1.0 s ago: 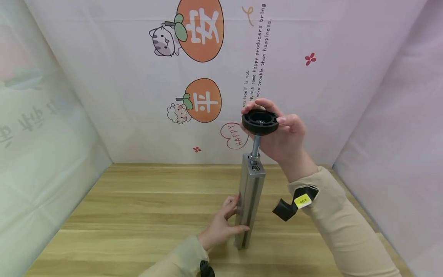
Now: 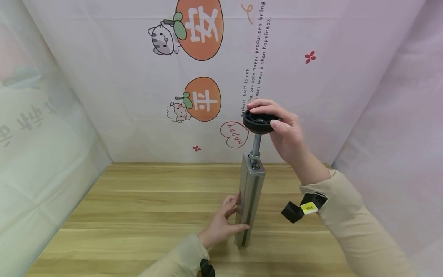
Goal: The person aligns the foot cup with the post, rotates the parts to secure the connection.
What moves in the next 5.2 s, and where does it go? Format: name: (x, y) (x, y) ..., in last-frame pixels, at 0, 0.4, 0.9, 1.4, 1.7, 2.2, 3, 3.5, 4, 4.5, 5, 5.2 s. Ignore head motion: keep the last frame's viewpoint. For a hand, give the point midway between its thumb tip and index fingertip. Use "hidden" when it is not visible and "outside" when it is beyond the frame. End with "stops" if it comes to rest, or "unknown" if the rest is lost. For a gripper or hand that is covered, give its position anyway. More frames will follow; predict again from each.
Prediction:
right hand: (265, 116) (263, 120) (259, 120) (254, 120) (252, 121) (258, 119) (254, 118) (256, 123) (250, 127) (245, 120) (251, 117) (262, 107)

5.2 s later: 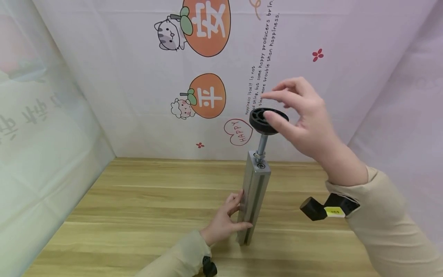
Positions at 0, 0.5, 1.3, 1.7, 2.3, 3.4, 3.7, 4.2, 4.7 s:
right hand: (270, 105) (272, 114) (270, 122) (269, 123) (264, 122) (265, 121) (265, 121) (271, 117) (274, 109)

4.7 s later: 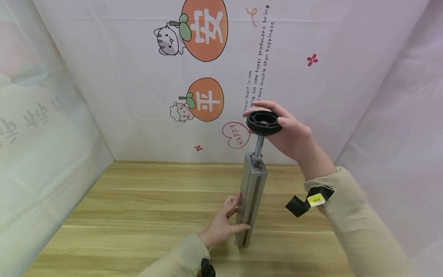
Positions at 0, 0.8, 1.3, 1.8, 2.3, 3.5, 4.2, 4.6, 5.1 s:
right hand: (269, 112) (274, 116) (271, 117) (263, 122) (260, 121) (272, 112) (277, 120) (275, 121) (266, 116)

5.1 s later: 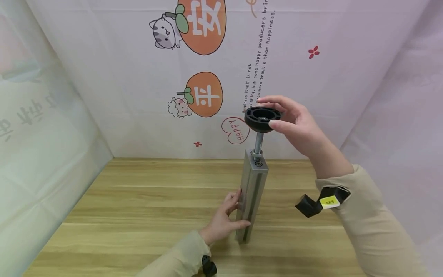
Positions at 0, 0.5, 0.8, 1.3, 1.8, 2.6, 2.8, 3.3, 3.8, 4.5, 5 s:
right hand: (267, 111) (267, 114) (266, 116) (272, 119) (275, 111) (277, 113) (277, 113) (276, 114) (270, 116) (261, 117) (269, 114)

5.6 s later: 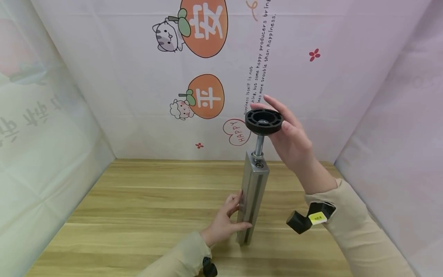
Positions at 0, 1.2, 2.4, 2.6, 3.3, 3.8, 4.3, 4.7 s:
right hand: (275, 110) (276, 116) (260, 122) (258, 122) (273, 116) (273, 108) (273, 110) (276, 111)

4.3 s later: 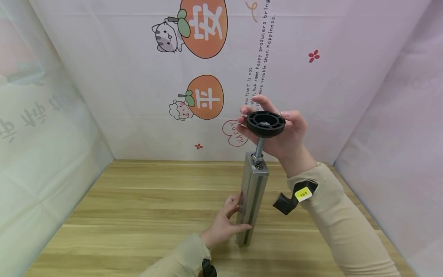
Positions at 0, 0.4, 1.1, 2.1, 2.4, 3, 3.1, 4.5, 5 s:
right hand: (273, 111) (276, 112) (271, 114) (261, 123) (263, 124) (261, 123) (260, 123) (272, 117) (278, 118)

